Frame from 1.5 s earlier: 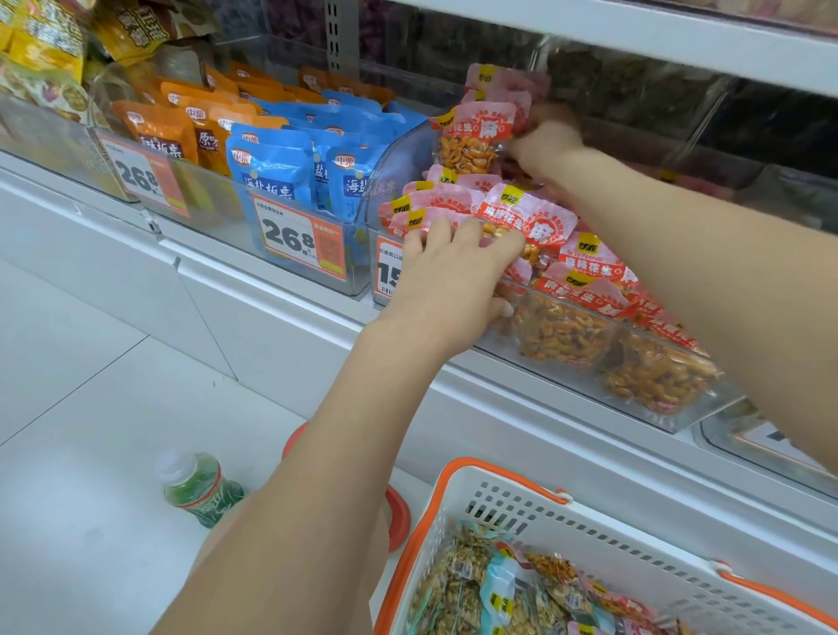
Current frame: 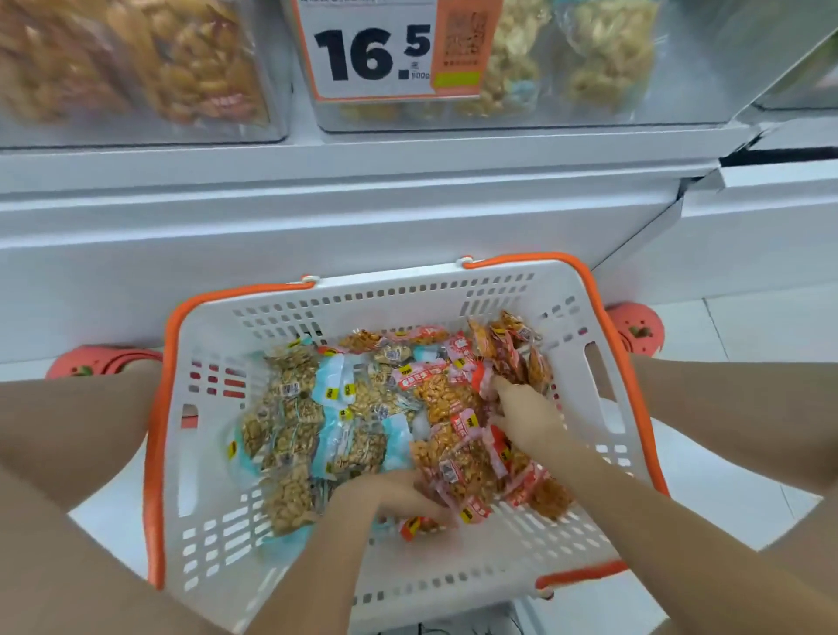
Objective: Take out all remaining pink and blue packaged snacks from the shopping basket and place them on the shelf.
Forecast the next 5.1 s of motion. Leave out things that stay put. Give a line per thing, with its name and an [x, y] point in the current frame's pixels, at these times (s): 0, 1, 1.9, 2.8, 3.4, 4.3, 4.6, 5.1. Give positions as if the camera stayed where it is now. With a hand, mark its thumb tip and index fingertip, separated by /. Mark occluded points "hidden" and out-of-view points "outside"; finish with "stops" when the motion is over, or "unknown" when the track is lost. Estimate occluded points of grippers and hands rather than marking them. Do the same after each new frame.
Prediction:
pink peanut packet: [422, 524] [367, 268] [401, 274] [415, 281] [414, 278] [401, 274] [276, 173] hidden
pink peanut packet: [504, 439] [508, 328] [438, 256] hidden hidden hidden outside hidden
left hand: [464, 518]/[444, 507] [356, 211]/[375, 235] [433, 233]/[428, 219] [464, 303]/[437, 240] [471, 314]/[433, 253] [448, 305]/[399, 214] [204, 125]/[168, 94] outside
right hand: [496, 410]/[492, 388] [500, 255]/[506, 271] [437, 222]/[441, 250] [422, 220]/[447, 206] [424, 204]/[451, 190] [399, 290]/[375, 237] [258, 182]/[255, 113] unknown

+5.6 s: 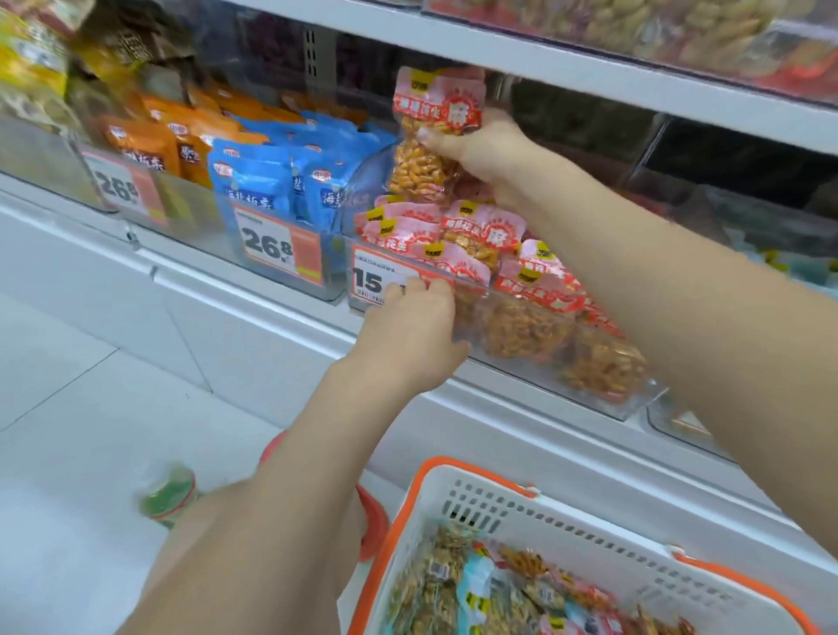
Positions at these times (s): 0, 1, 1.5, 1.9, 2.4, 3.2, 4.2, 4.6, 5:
pink peanut packet: [429, 134] [429, 136] [412, 152] [418, 146] [421, 153] [434, 163] [399, 167] stops
pink peanut packet: hidden [464, 89] [452, 98] [466, 102] [442, 91] [491, 144] [479, 158] [454, 130] [465, 135]
left hand: [466, 341]/[433, 304] [483, 345]/[437, 300] [484, 347]/[437, 298] [485, 350]/[437, 297] [486, 351]/[442, 301] [489, 349]/[440, 298] stops
right hand: [414, 133]/[437, 123] [429, 166]/[481, 103] [423, 183]/[476, 107] [422, 175]/[473, 136] [461, 144]/[458, 148] [474, 154]/[494, 190] [484, 155]/[532, 170] [460, 135]/[460, 140] [461, 137]/[473, 134]

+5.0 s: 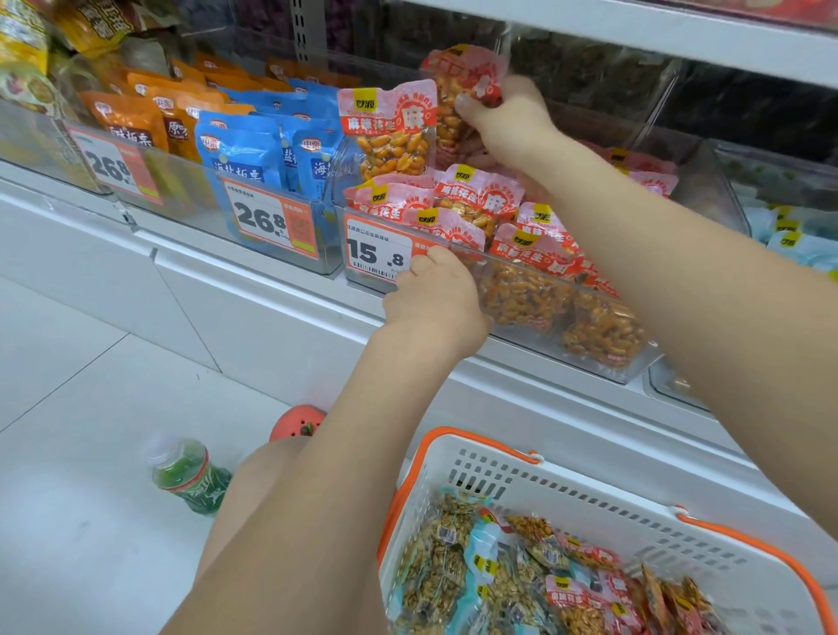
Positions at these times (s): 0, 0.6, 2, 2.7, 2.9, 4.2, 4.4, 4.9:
pink peanut packet: [390, 132] [390, 132] [417, 131] [369, 112] stops
pink peanut packet: [458, 94] [448, 101] [456, 96] hidden hidden [511, 132] stops
pair of pink peanut packets: hidden hidden hidden outside outside [665, 628] [672, 624] outside
left hand: [493, 315]/[437, 264] [495, 312]/[436, 261] [488, 315]/[435, 264] [525, 569]/[525, 558] outside [626, 612]/[639, 577] [625, 604]/[621, 558] [672, 612]/[681, 611]
right hand: [453, 96]/[467, 94] [433, 112]/[445, 110] [415, 142]/[479, 94] outside/[639, 604] outside/[628, 621] [695, 607]/outside [727, 610]/outside [732, 599]/outside

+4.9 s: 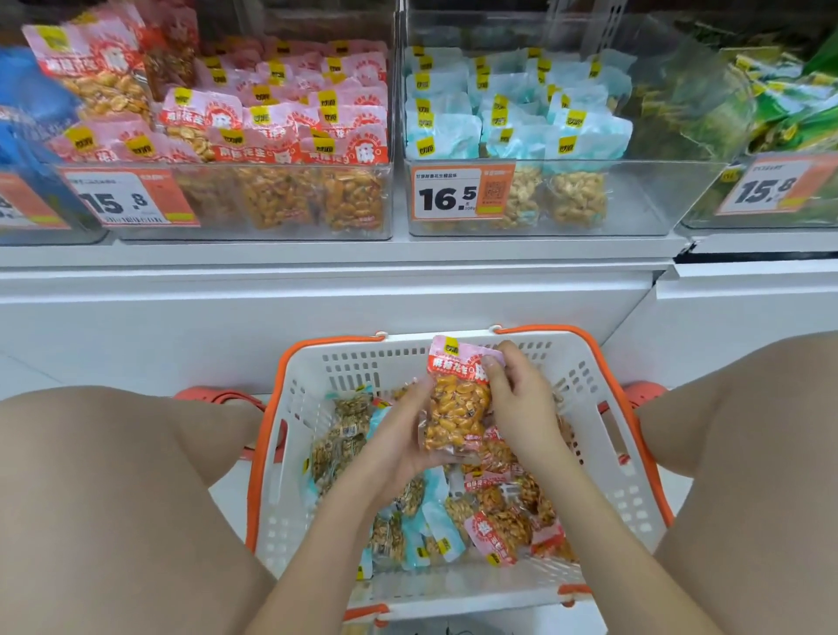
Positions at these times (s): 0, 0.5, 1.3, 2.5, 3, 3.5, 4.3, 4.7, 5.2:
pair of pink peanut packets: [458, 395] [440, 367] [55, 7] hidden hidden [51, 70] [52, 80] [53, 82] [69, 86]
left hand: [438, 375]/[462, 377] [463, 405]/[438, 351] [144, 195]/[154, 186] [162, 191]/[149, 176] [161, 190]/[150, 180] [162, 189]/[146, 176] [163, 186]/[140, 164] [171, 188]/[147, 173] [179, 192]/[144, 171]
right hand: [486, 353]/[488, 376] [429, 386]/[428, 370] [50, 45]/[88, 20] unknown

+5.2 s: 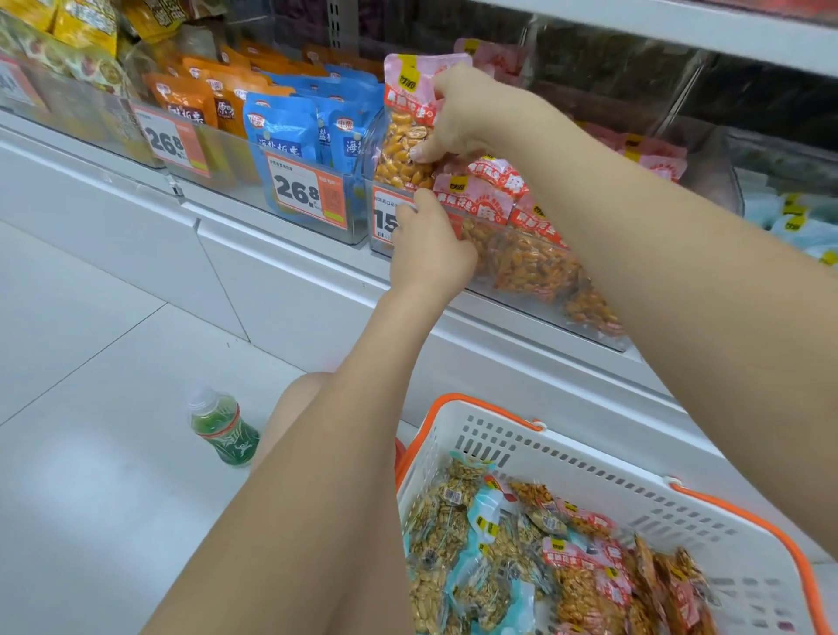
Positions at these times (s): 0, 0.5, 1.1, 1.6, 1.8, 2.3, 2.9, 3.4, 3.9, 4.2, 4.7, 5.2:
pair of light blue peanut packets: hidden hidden hidden hidden [539, 600] [539, 600] [527, 583] [696, 491] [804, 464] [820, 451] outside outside
left hand: [456, 239]/[434, 210] [456, 237]/[434, 208] [527, 388]/[530, 373] [489, 584]/[501, 553] [475, 592]/[492, 553] [507, 586]/[496, 549] [533, 572]/[506, 542] [664, 453]/[636, 435] [783, 546]/[734, 407] [746, 515]/[767, 458] [791, 411]/[821, 377] outside
right hand: [407, 155]/[436, 108] [409, 149]/[452, 88] [617, 361]/[648, 342] [581, 631]/[601, 571] [576, 621]/[601, 568] [567, 632]/[581, 611] [527, 630]/[531, 605] [687, 447]/[663, 446] [734, 465]/[741, 428] [760, 486]/[758, 412] outside outside

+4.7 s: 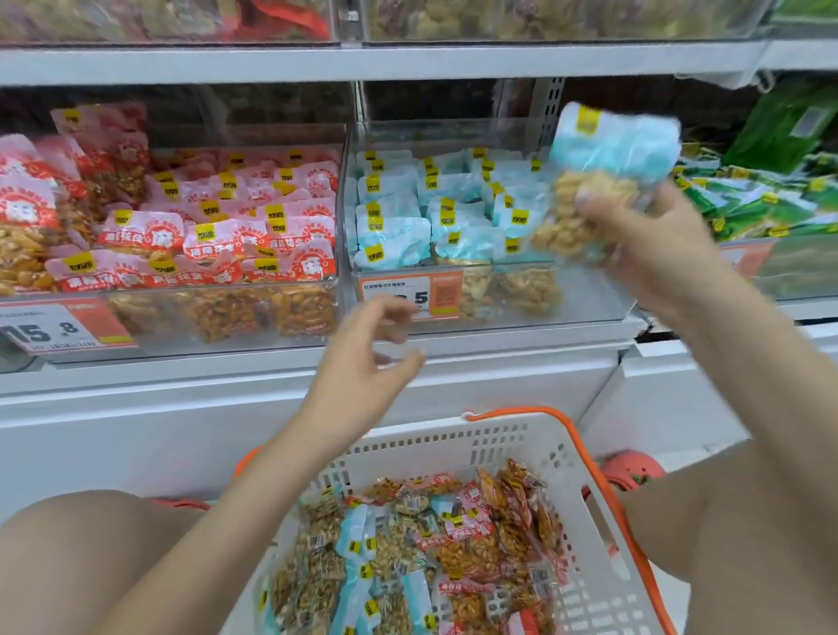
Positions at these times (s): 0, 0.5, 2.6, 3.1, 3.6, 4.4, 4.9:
pair of light blue peanut packets: [602, 181] [578, 169] hidden [558, 184] stops
left hand: [428, 340]/[425, 308] [584, 246]/[570, 204] [421, 325]/[418, 270] [423, 322]/[418, 272] [419, 323]/[416, 271] [417, 325]/[414, 274] [422, 337]/[434, 326]
right hand: [576, 191]/[586, 170] [564, 207]/[534, 186] unknown

